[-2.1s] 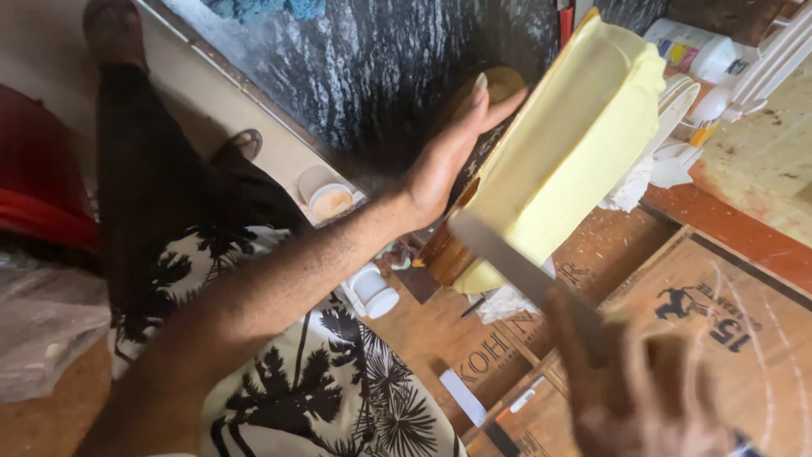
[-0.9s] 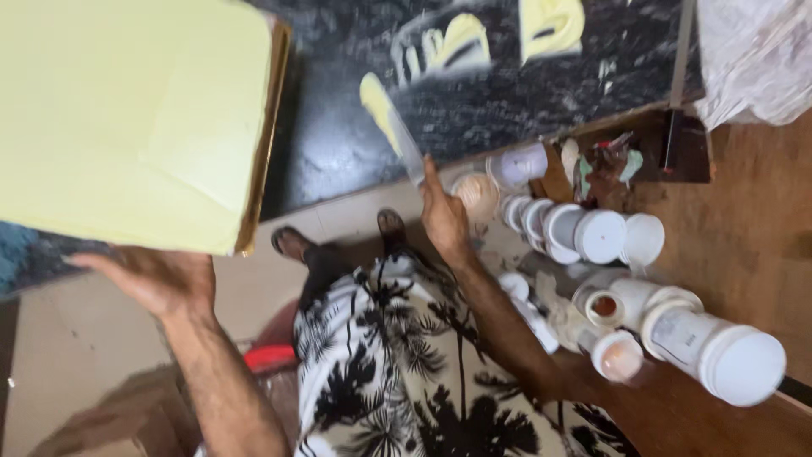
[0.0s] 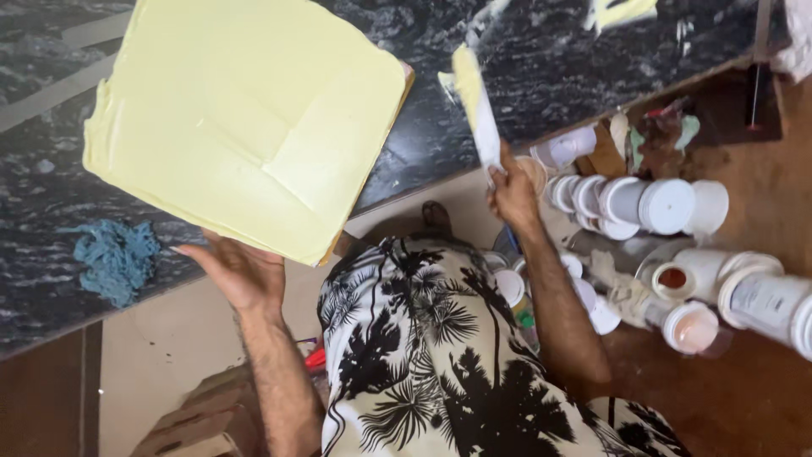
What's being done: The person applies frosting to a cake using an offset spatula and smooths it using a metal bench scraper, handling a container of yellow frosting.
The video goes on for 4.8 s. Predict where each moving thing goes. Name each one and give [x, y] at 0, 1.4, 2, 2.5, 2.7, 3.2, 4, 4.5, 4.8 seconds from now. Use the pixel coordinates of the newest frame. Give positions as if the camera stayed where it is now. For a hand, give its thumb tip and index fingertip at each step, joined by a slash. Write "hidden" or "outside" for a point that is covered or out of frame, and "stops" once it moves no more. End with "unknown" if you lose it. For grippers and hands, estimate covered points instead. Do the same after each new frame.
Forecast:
square yellow frosted cake on gold board: [247, 121] [277, 175] [292, 105] [294, 66] [273, 68] [271, 69] [271, 74] [304, 71] [303, 110]
metal spatula with blue handle: [488, 146] [572, 128] [468, 88] [264, 64] [304, 141] [328, 166] [325, 142] [399, 181] [417, 203]
left hand: [177, 253]/[204, 199] [208, 271]/[218, 208] [190, 211]/[206, 151] [242, 205]/[275, 147] [233, 215]/[273, 159] [236, 216]/[268, 161] [212, 208]/[247, 137] [201, 189]/[239, 117] unknown
right hand: [501, 169]/[509, 137] [591, 153]/[587, 135] [518, 128]/[462, 58] [306, 53]/[251, 61] [321, 119]/[273, 129] [355, 158]/[316, 180] [351, 145]/[316, 146] [434, 199]/[409, 178] [458, 213]/[406, 205]

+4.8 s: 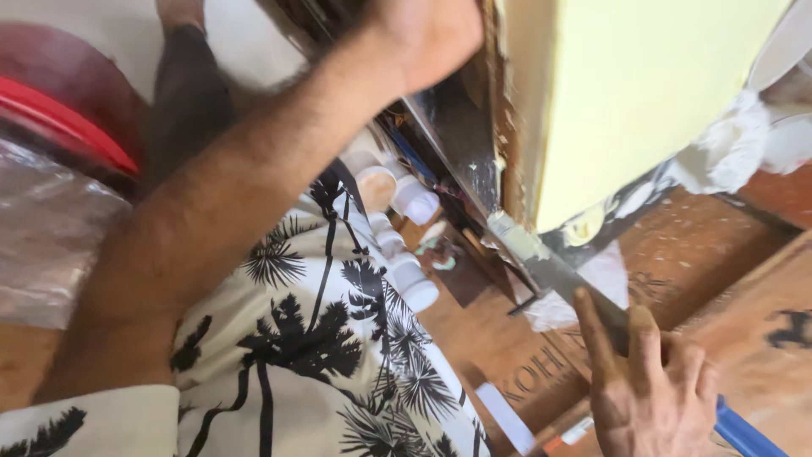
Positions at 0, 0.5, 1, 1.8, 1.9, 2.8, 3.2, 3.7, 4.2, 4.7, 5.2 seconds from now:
square yellow frosted cake on gold board: [607, 111] [533, 113] [606, 124] [597, 113] [590, 98] [505, 91] [507, 116] [662, 78] [685, 124] stops
metal spatula with blue handle: [586, 298] [522, 257] [560, 265] [499, 262] [523, 272] [549, 266] [485, 269] [783, 356] outside outside [676, 282]
right hand: [624, 355]/[591, 297] [495, 285]/[523, 265] [540, 286]/[556, 277] [489, 284]/[491, 268] [513, 290]/[523, 272] [525, 283]/[549, 278] [481, 288]/[487, 271] [802, 396]/[803, 334] outside [762, 281]/[736, 220] [710, 325]/[693, 269]

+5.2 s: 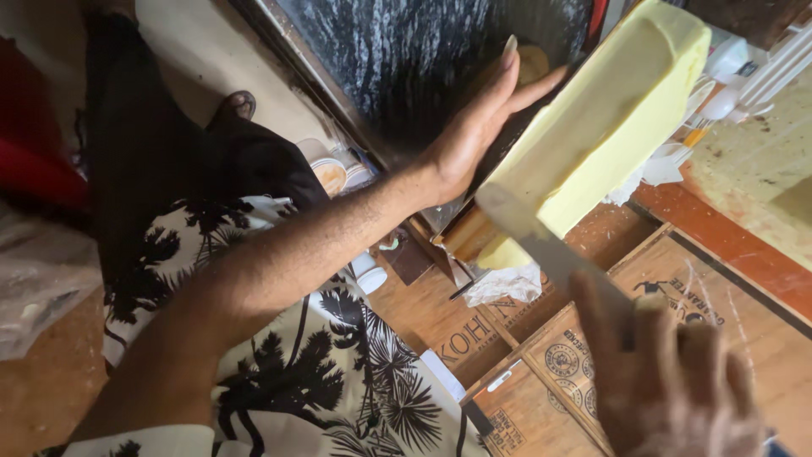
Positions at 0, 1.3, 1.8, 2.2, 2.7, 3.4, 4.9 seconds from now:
square yellow frosted cake on gold board: [590, 142] [562, 132] [448, 133] [448, 133] [483, 97] [470, 133] [389, 133]
metal spatula with blue handle: [584, 282] [638, 321] [506, 262] [515, 304] [525, 275] [453, 241] [497, 270]
left hand: [506, 66]/[542, 50] [432, 93]/[466, 10] [385, 307]/[407, 244] [428, 265]/[463, 227] [369, 201]/[358, 167] [315, 105]/[336, 44] [404, 232]/[386, 193]
right hand: [612, 315]/[594, 269] [620, 357]/[638, 336] [470, 290]/[504, 271] [489, 331]/[506, 317] [508, 296]/[522, 285] [439, 259]/[458, 244] [487, 302]/[497, 286]

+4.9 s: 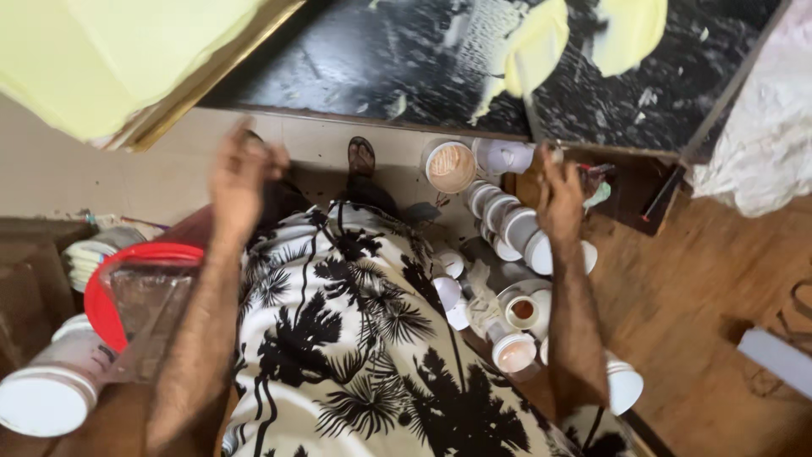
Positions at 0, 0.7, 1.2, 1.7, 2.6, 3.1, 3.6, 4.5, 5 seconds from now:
square yellow frosted cake on gold board: [114, 44] outside outside outside outside outside outside outside outside
metal spatula with blue handle: [534, 127] [572, 75] outside outside outside [239, 61] [454, 87] [598, 128] [461, 154]
left hand: [262, 138]/[252, 111] [87, 98]/[141, 49] [46, 67]/[153, 19] [43, 48]/[137, 1] outside outside outside outside/[9, 36] outside
right hand: [546, 179]/[545, 149] [616, 112]/[599, 20] outside outside outside [255, 77]/[230, 55] [490, 114]/[453, 65] [596, 151]/[612, 132] [462, 177]/[461, 156]

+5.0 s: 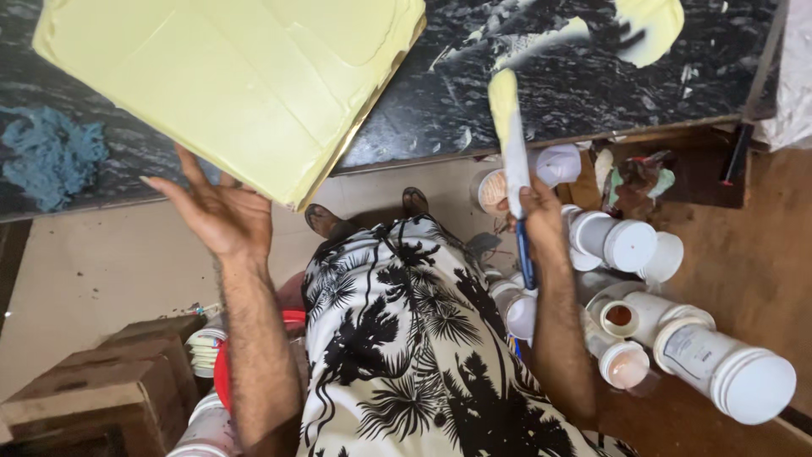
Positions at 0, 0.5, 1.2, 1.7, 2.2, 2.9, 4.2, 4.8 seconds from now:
square yellow frosted cake on gold board: [241, 63] [240, 76] [298, 72] [294, 10] outside outside [210, 100] [210, 100]
metal spatula with blue handle: [516, 171] [512, 119] [588, 153] outside outside outside [537, 108] [579, 83]
left hand: [152, 189]/[182, 142] [145, 185]/[175, 128] [93, 155]/[137, 98] [175, 76]/[224, 10] [171, 48]/outside [174, 56]/outside [397, 212]/[385, 159] [427, 182]/[407, 127]
right hand: [523, 190]/[517, 174] [519, 169]/[522, 132] [601, 197]/[603, 163] outside [274, 24]/[240, 23] [308, 148]/[281, 131] [547, 142]/[543, 120] [591, 118]/[593, 97]

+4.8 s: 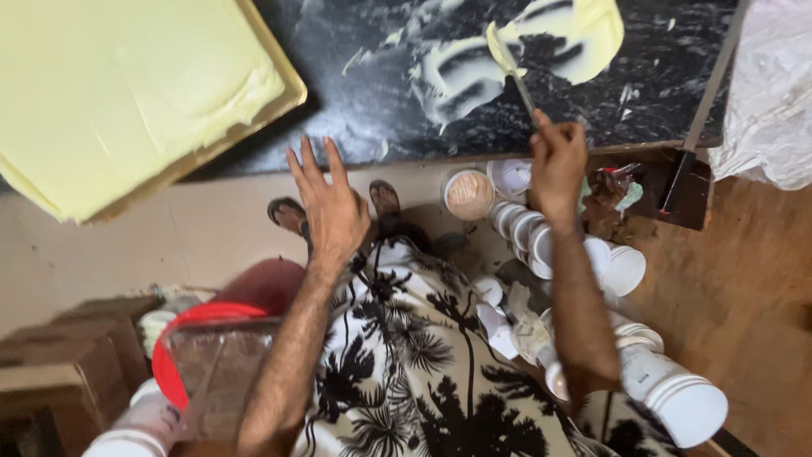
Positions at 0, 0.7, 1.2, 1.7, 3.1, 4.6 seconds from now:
square yellow frosted cake on gold board: [121, 83] [188, 97] [185, 10] [145, 7] [217, 17] [93, 37]
metal spatula with blue handle: [528, 102] [473, 188] [355, 85] [94, 66] [259, 126] [485, 135]
left hand: [354, 198]/[327, 141] [175, 203]/[178, 178] [102, 192]/[157, 129] [100, 178]/[184, 113] [61, 127]/[130, 57] [9, 237]/[81, 176]
right hand: [539, 140]/[542, 118] [478, 194]/[473, 174] [388, 124]/[352, 64] [106, 110]/[89, 101] [269, 149]/[253, 134] [496, 186]/[497, 160]

